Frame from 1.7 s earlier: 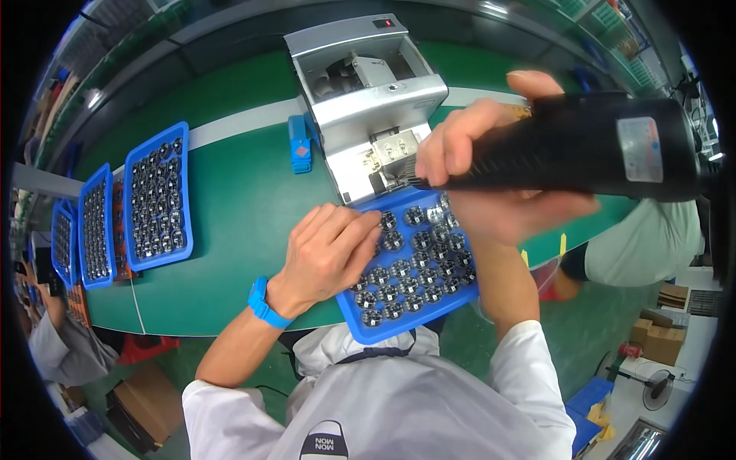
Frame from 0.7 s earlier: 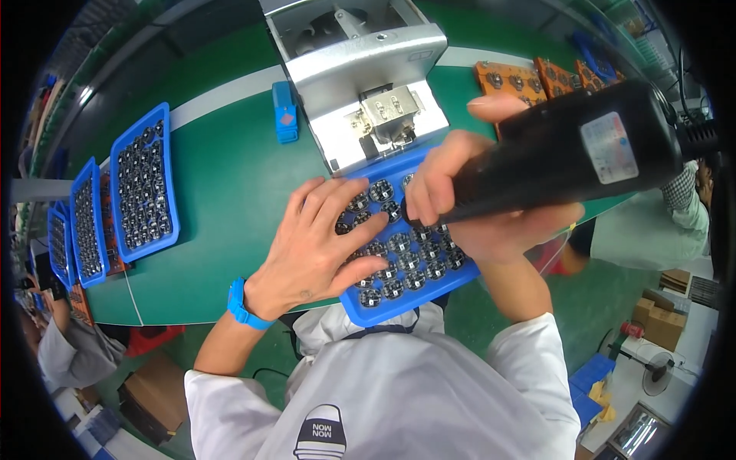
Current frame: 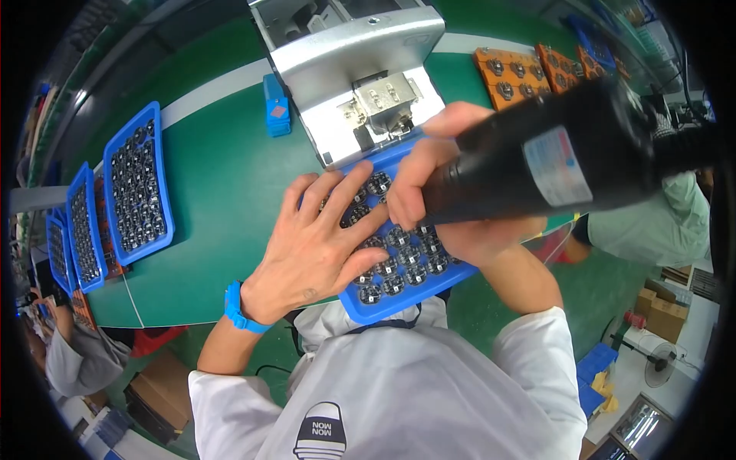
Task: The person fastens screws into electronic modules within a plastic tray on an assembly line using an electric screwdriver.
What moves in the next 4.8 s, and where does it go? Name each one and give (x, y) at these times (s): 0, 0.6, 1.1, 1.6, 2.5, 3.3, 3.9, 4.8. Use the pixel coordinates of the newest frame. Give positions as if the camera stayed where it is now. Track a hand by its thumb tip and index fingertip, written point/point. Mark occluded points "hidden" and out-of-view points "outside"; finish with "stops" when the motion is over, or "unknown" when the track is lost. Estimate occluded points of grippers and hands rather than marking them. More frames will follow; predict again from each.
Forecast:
black electric screwdriver: (535, 159) (518, 211) (576, 86) (585, 41) (543, 82) (608, 69) (586, 48) (534, 97)
left hand: (381, 256)/(377, 211) (382, 252)/(377, 212) (382, 257)/(378, 212) (386, 254)/(376, 208) (418, 227)/(406, 181) (414, 229)/(398, 179) (409, 228)/(394, 179) (402, 229)/(399, 170)
right hand: (537, 213)/(394, 109) (517, 236)/(418, 156) (675, 167)/outside (658, 163)/outside (576, 140)/(455, 50) (663, 194)/outside (645, 146)/outside (563, 170)/(427, 70)

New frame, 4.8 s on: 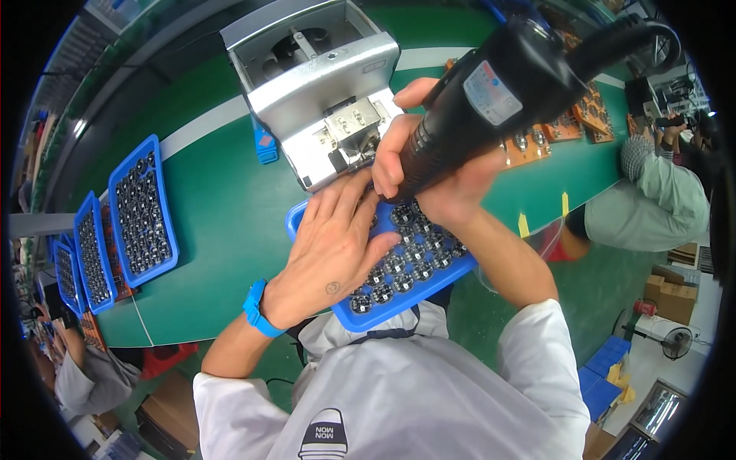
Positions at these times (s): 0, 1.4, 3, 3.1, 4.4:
black electric screwdriver: (483, 106) (480, 38) (556, 69) (539, 68) (538, 96)
left hand: (386, 241)/(378, 187) (389, 236)/(381, 207) (402, 256)/(387, 215) (401, 253)/(386, 212) (384, 242)/(380, 211)
right hand: (510, 171)/(388, 94) (510, 99)/(368, 53) (607, 157)/(379, 86) (599, 176)/(378, 27) (578, 149)/(397, 47)

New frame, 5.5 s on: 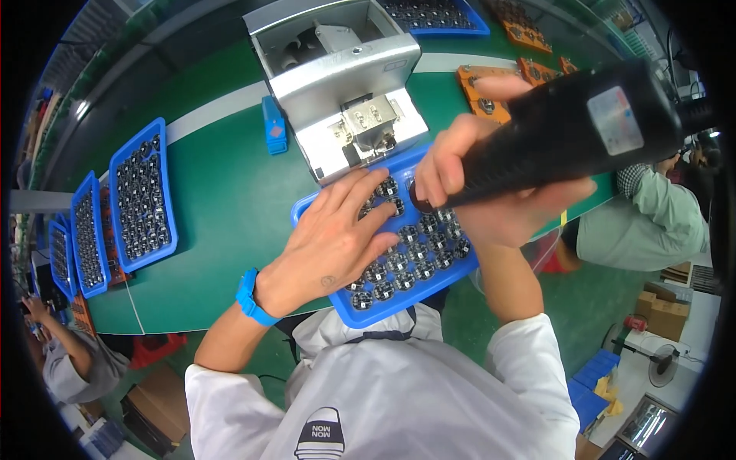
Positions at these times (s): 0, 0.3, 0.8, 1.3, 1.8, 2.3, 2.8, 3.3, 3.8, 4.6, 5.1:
black electric screwdriver: (558, 132) (528, 146) (508, 160) (519, 155) (559, 79) (555, 86) (543, 168) (539, 200) (567, 105) (535, 59) (554, 65)
left hand: (392, 242)/(390, 209) (387, 241)/(386, 209) (385, 242)/(386, 209) (387, 243)/(385, 210) (394, 243)/(388, 210) (389, 239)/(382, 215) (405, 279)/(401, 238) (407, 281)/(401, 241) (405, 276)/(399, 234) (407, 272)/(398, 232) (409, 270)/(397, 232)
right hand: (607, 194)/(464, 72) (554, 174)/(417, 104) (527, 199)/(406, 129) (536, 175)/(405, 95) (586, 165)/(398, 46) (622, 159)/(413, 40) (572, 197)/(451, 125) (553, 241)/(453, 182) (634, 166)/(469, 108) (451, 77)/(417, 63) (473, 103)/(416, 96)

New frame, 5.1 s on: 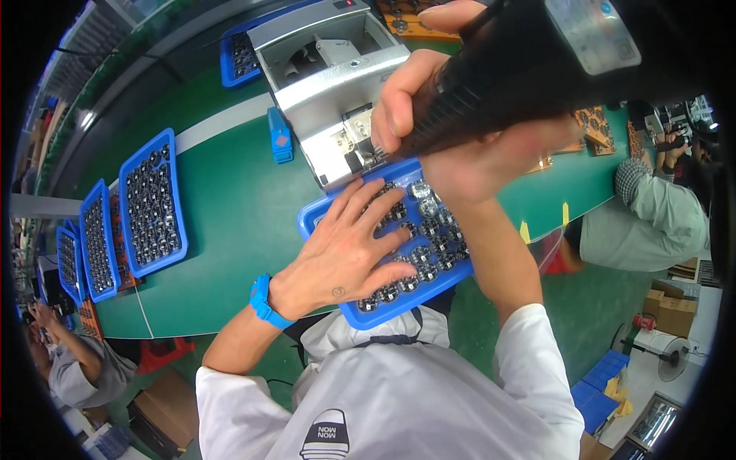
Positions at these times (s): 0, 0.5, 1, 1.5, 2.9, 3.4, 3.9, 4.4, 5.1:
black electric screwdriver: (535, 67) (549, 71) (553, 79) (549, 80) (526, 199) (523, 230) (574, 165) (542, 112) (542, 81)
left hand: (412, 272)/(400, 236) (410, 273)/(402, 236) (412, 273)/(400, 237) (410, 272)/(400, 237) (407, 273)/(398, 238) (407, 274)/(396, 241) (405, 276)/(400, 234) (388, 283)/(385, 248) (393, 287)/(387, 250)
right hand: (458, 108)/(409, 104) (512, 133)/(398, 40) (596, 152)/(397, 26) (612, 181)/(460, 17) (558, 237)/(440, 161) (461, 254)/(435, 204) (626, 213)/(532, 77) (631, 160)/(496, 12) (619, 156)/outside

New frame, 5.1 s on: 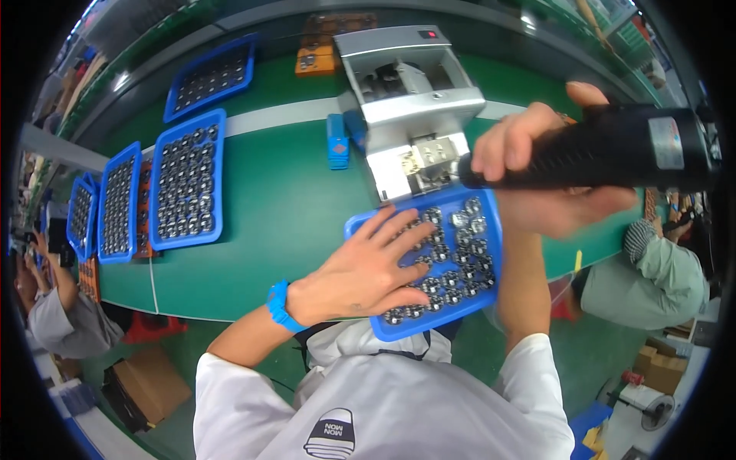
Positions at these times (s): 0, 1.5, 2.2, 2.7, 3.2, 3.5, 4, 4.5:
black electric screwdriver: (592, 149) (547, 222) (586, 177) (582, 141) (571, 248) (558, 246) (537, 292) (589, 207)
right hand: (638, 216)/(574, 69) (560, 257)/(468, 176) (634, 236)/(507, 162) (572, 186)/(476, 134) (608, 293)/(535, 184) (583, 293)/(500, 197) (536, 295)/(472, 217) (636, 269)/(592, 114)

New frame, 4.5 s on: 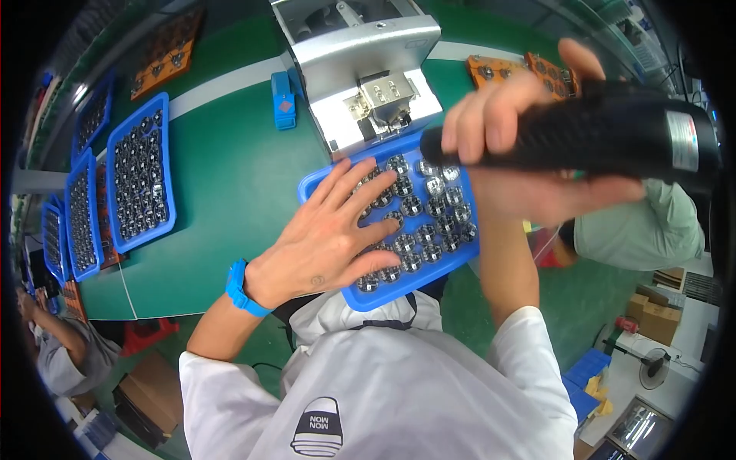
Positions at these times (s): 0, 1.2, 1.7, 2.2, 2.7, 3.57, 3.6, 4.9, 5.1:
black electric screwdriver: (581, 136) (577, 218) (554, 218) (548, 216) (564, 238) (558, 255) (558, 254) (524, 185) (513, 178)
left hand: (391, 265)/(388, 229) (383, 266)/(382, 232) (397, 297)/(396, 249) (395, 294)/(395, 247) (395, 275)/(395, 246) (395, 262)/(391, 249) (395, 263)/(391, 250) (377, 292)/(363, 246) (382, 286)/(368, 241)
right hand: (641, 212)/(572, 26) (630, 273)/(578, 129) (584, 274)/(504, 164) (577, 271)/(502, 160) (607, 277)/(560, 174) (603, 291)/(586, 195) (603, 292)/(585, 196) (557, 243)/(426, 112) (548, 236)/(416, 120)

